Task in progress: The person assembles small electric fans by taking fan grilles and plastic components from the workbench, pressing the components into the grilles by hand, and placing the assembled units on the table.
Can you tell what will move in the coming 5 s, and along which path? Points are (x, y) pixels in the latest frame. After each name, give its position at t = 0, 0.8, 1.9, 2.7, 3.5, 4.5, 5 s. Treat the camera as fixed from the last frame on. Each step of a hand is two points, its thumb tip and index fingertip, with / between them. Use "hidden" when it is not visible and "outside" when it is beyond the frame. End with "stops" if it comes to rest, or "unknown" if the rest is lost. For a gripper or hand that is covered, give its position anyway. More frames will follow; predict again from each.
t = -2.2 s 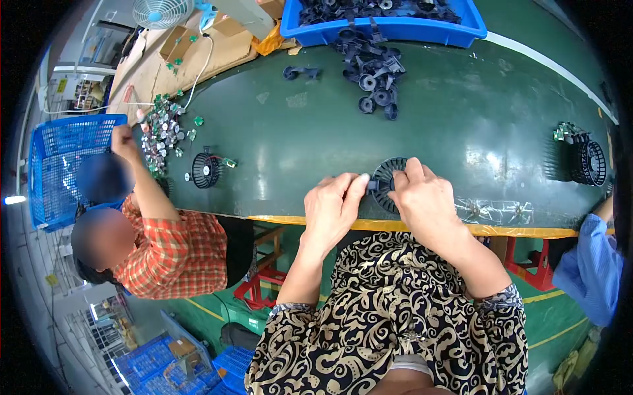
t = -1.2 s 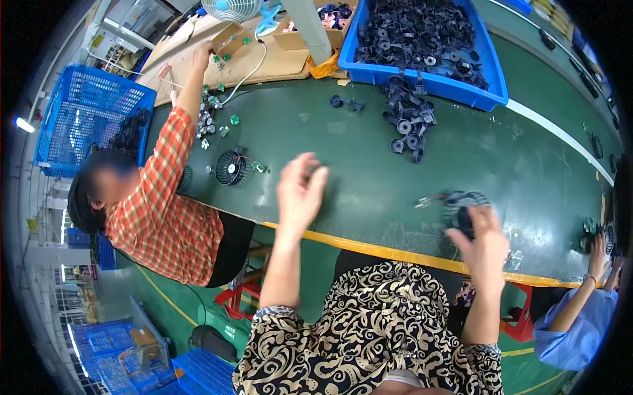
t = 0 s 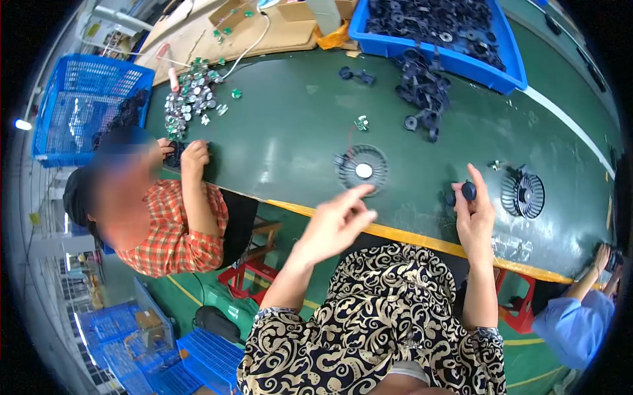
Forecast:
round black fan grille with motor: (362, 170) (388, 184) (410, 201) (411, 201) (527, 187) (536, 196) (536, 196)
round black fan grille with motor: hidden hidden (241, 130) (241, 130) (241, 130) (399, 189) (399, 191)
dark plastic motor cover bracket: (462, 194) (472, 198) (406, 201) (406, 201) (531, 185) stops
dark plastic motor cover bracket: hidden hidden hidden hidden hidden (441, 127) (452, 145)
dark plastic motor cover bracket: hidden hidden hidden hidden hidden (422, 120) (429, 148)
left hand: (369, 216)/(369, 189) (357, 182)/(354, 166) (386, 192)/(379, 190) (397, 193)/(390, 177) (225, 133)/(209, 121) (380, 217)/(391, 175) (363, 187)/(361, 173)
right hand: (460, 196)/(469, 165) (473, 209)/(484, 192) (423, 212)/(422, 202) (420, 211)/(423, 203) (518, 206)/(526, 196) (437, 138)/(445, 132) (455, 154)/(461, 141)

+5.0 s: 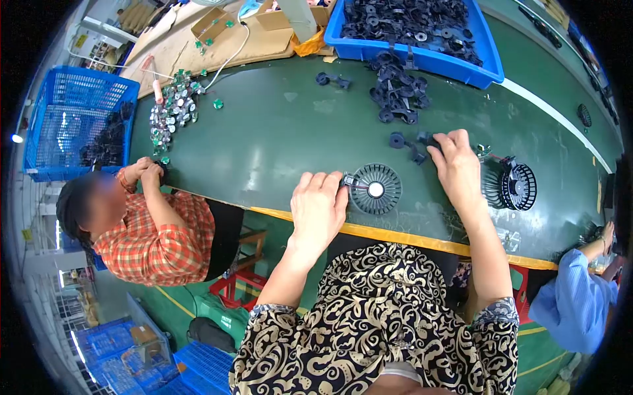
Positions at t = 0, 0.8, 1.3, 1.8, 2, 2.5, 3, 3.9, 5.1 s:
round black fan grille with motor: (512, 186) (512, 186) (512, 186) (512, 186) (512, 186) (512, 186) (512, 186) (560, 197) (563, 198)
round black fan grille with motor: (519, 186) (519, 186) (519, 186) (519, 186) (519, 186) (519, 186) (519, 186) (564, 197) (568, 199)
round black fan grille with motor: (376, 189) (387, 204) (384, 206) (383, 205) (383, 206) (388, 206) (507, 181) (568, 197) (572, 199)
round black fan grille with motor: hidden hidden (228, 131) (228, 131) (228, 131) (228, 131) (265, 140) (369, 173) (397, 202)
dark plastic motor cover bracket: (429, 141) (377, 210) (373, 207) (376, 206) (376, 207) (377, 208) (502, 175) (566, 186) (571, 191)
dark plastic motor cover bracket: (407, 146) (406, 145) (406, 145) (406, 145) (406, 145) (406, 145) (406, 145) (406, 145) (475, 186)
left hand: (342, 188)/(339, 174) (348, 204)/(348, 199) (349, 203)/(347, 205) (365, 199)/(351, 174) (365, 201)/(353, 178) (295, 149)/(287, 136) (267, 142)/(260, 154) (378, 200)/(361, 162) (356, 201)/(354, 188)
right hand: (433, 150)/(438, 136) (384, 221)/(392, 202) (385, 217)/(387, 201) (387, 211)/(391, 208) (386, 213)/(390, 207) (383, 238)/(381, 219) (490, 202)/(500, 187) (554, 184)/(564, 177) (484, 183)/(487, 170)

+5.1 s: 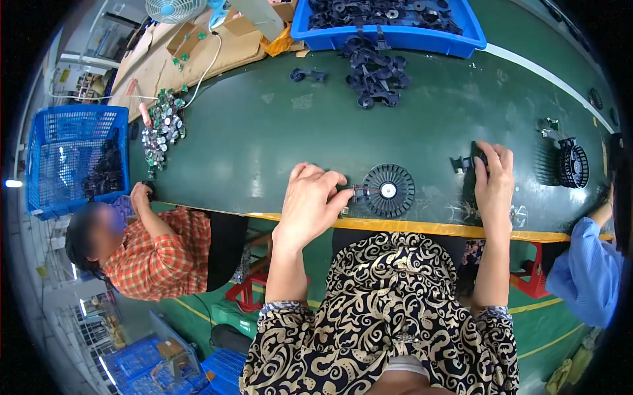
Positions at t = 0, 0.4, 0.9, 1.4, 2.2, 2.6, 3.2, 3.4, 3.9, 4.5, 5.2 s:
round black fan grille with motor: (389, 190) (387, 191) (389, 191) (387, 193) (405, 186) (514, 157) stops
round black fan grille with motor: hidden hidden (192, 155) (192, 155) (192, 155) (192, 150) (250, 156) (316, 159) (369, 170) (380, 175) (393, 179)
dark plastic motor cover bracket: (472, 162) (475, 165) (380, 197) (377, 194) (399, 190) (448, 173) (510, 151) stops
dark plastic motor cover bracket: hidden hidden hidden hidden hidden hidden (383, 106) (393, 111) (452, 174) (453, 174) (381, 183)
left hand: (346, 195)/(342, 181) (350, 198)/(346, 188) (350, 198)/(349, 194) (353, 193)/(349, 190) (351, 169)/(347, 155) (201, 146)/(179, 139) (243, 165)/(244, 164) (328, 196)/(326, 177) (350, 200)/(339, 147) (343, 184)/(341, 181) (356, 186)/(354, 185)
right hand: (481, 158)/(482, 144) (482, 171)/(489, 155) (388, 209)/(398, 188) (385, 203)/(393, 191) (396, 219)/(405, 185) (467, 153)/(478, 137) (389, 114)/(384, 103) (403, 117)/(399, 102) (453, 174)/(464, 148) (457, 185)/(465, 167) (393, 190)/(394, 172)

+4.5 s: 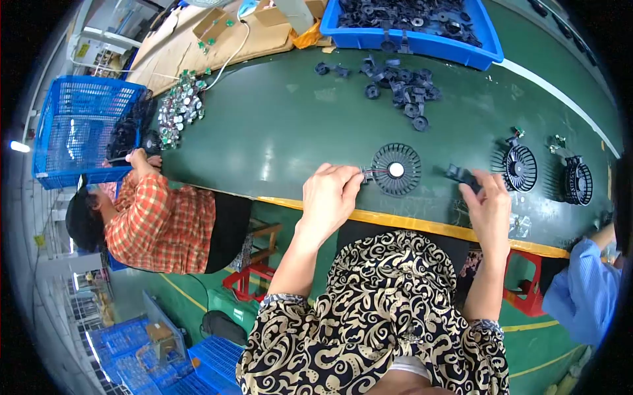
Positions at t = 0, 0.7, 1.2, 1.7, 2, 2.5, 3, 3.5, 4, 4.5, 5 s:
round black fan grille with motor: (396, 169) (406, 175) (407, 176) (430, 171) (524, 166) (528, 169) stops
dark plastic motor cover bracket: (463, 178) (395, 179) (400, 175) (420, 174) (520, 159) (526, 162) stops
dark plastic motor cover bracket: (416, 117) (416, 117) (416, 117) (416, 117) (416, 117) (416, 117) (447, 83) (430, 127) stops
left hand: (358, 175)/(357, 173) (370, 179)/(369, 178) (388, 169)/(369, 147) (391, 167)/(380, 146) (368, 165)/(362, 147) (372, 166)/(371, 153) (372, 166)/(369, 153) (374, 163)/(371, 154) stops
right hand: (466, 188)/(475, 172) (405, 187)/(408, 169) (413, 183)/(414, 178) (420, 205)/(422, 191) (511, 179)/(518, 170) (433, 131)/(448, 129) (441, 95)/(445, 89) (433, 136)/(432, 126) (436, 137)/(435, 127) stops

